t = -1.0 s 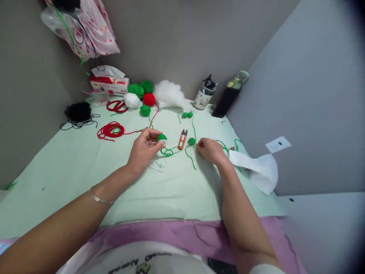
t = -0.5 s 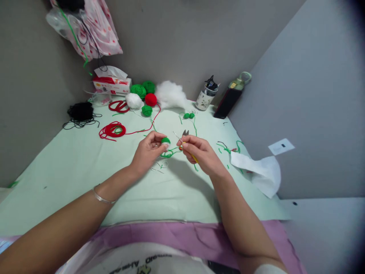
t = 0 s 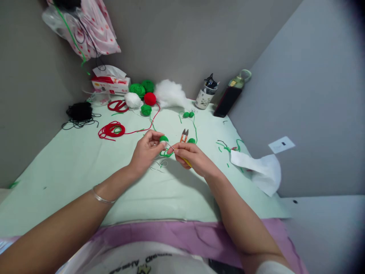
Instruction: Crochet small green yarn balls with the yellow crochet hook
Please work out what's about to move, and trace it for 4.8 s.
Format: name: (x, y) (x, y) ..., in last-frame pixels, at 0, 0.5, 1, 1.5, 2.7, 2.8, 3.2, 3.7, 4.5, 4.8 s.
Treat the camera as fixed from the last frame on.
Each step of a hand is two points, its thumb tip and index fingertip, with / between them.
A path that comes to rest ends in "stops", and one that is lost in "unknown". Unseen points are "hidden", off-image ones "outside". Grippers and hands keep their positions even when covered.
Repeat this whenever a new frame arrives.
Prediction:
small green crochet piece: (164, 140) (163, 140) (164, 141) (160, 137) (162, 141) (163, 140) (165, 143) (161, 141) (157, 133) (167, 140)
yellow crochet hook: (186, 161) (190, 159) (169, 154) (189, 161) (190, 160) (190, 160) (171, 154) (185, 163) (197, 150) (202, 145)
left hand: (168, 143)/(163, 138) (168, 143)/(162, 139) (166, 144)/(163, 142) (164, 140)/(160, 134) (164, 145)/(167, 139) (165, 144)/(167, 139) (166, 143)/(167, 141) (161, 143)/(164, 140) (157, 134)/(160, 129) (169, 141)/(171, 136)
right hand: (174, 151)/(167, 154) (174, 146)/(168, 149) (166, 154)/(164, 159) (171, 148)/(166, 150) (173, 149)/(170, 153) (173, 148)/(169, 152) (169, 154)/(165, 160) (170, 151)/(165, 155) (200, 141)/(196, 140) (167, 150)/(168, 136)

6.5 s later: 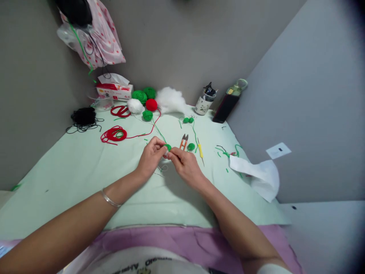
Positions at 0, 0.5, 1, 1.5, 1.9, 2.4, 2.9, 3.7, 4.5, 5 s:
left hand: (169, 147)/(164, 147) (175, 149)/(172, 145) (171, 149)/(166, 148) (177, 150)/(170, 150) (172, 153)/(167, 149) (171, 149)/(169, 149) (172, 150)/(170, 149) (170, 153)/(167, 149) (173, 151)/(170, 146) (170, 149)/(167, 146)
right hand: (168, 153)/(172, 163) (172, 149)/(179, 159) (171, 155)/(171, 161) (174, 150)/(178, 156) (171, 156)/(169, 163) (175, 150)/(177, 149) (169, 153)/(178, 159) (170, 155)/(170, 162) (169, 152)/(177, 161) (168, 156)/(167, 163)

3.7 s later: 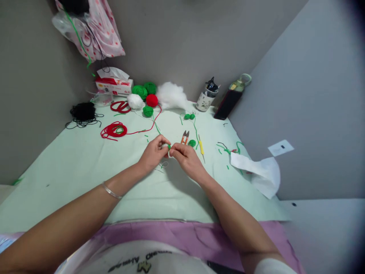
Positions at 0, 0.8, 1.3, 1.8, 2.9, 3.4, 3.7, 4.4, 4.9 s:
small green crochet piece: (169, 147) (169, 143) (168, 145) (168, 145) (168, 143) (169, 143) (167, 145) (167, 144) (161, 137)
left hand: (171, 148)/(168, 145) (173, 146)/(171, 141) (171, 145)/(167, 142) (171, 145)/(166, 144) (174, 146)/(168, 143) (175, 145)/(170, 143) (171, 147)/(165, 145) (174, 145)/(168, 144) (166, 138)/(159, 134)
right hand: (171, 151)/(171, 158) (169, 147)/(177, 157) (168, 151)/(168, 158) (171, 149)/(173, 144) (171, 146)/(177, 154) (171, 146)/(179, 154) (169, 152)/(171, 157) (173, 147)/(174, 155) (172, 147)/(169, 148)

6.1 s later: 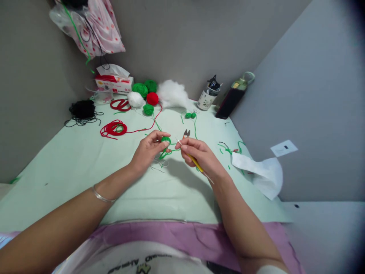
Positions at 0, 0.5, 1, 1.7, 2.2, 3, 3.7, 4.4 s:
right hand: (180, 145)/(176, 148) (175, 148)/(172, 153) (174, 146)/(173, 151) (170, 155)/(167, 160) (173, 148)/(170, 154) (175, 146)/(174, 151) (170, 152)/(169, 156) (173, 149)/(172, 152)

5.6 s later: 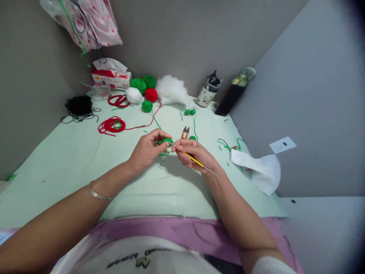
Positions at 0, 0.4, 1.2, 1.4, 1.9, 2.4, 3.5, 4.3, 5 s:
small green crochet piece: (167, 142) (166, 142) (163, 138) (159, 133) (167, 136) (166, 138) stops
yellow crochet hook: (194, 160) (193, 159) (187, 167) (193, 164) (204, 153) stops
left hand: (173, 144)/(170, 140) (170, 145)/(169, 141) (165, 142)/(165, 136) (163, 134)/(164, 127) (171, 138)/(164, 133) (171, 139)/(168, 134) (170, 145)/(166, 141) (172, 144)/(172, 141) (169, 140)/(164, 136)
right hand: (176, 146)/(173, 151) (174, 146)/(172, 150) (163, 155)/(159, 161) (175, 152)/(168, 154) (170, 145)/(170, 134) (184, 133)/(186, 141) (171, 148)/(171, 155) (170, 145)/(172, 152) (167, 147)/(165, 151)

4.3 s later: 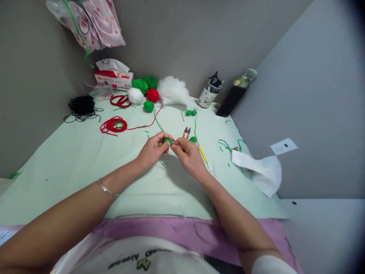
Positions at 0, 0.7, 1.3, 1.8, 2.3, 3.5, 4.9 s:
small green crochet piece: (168, 142) (167, 140) (169, 138) (171, 138) (167, 142) (156, 133) (159, 135)
left hand: (173, 145)/(174, 142) (171, 141)/(165, 136) (174, 141)/(172, 135) (175, 141)/(175, 136) (171, 144)/(167, 139) (160, 131)/(161, 131) (162, 133)/(164, 134)
right hand: (172, 146)/(173, 153) (169, 148)/(166, 152) (172, 139)/(175, 146) (173, 141)/(173, 153) (171, 149)/(169, 155) (186, 146)/(177, 149) (172, 144)/(173, 131)

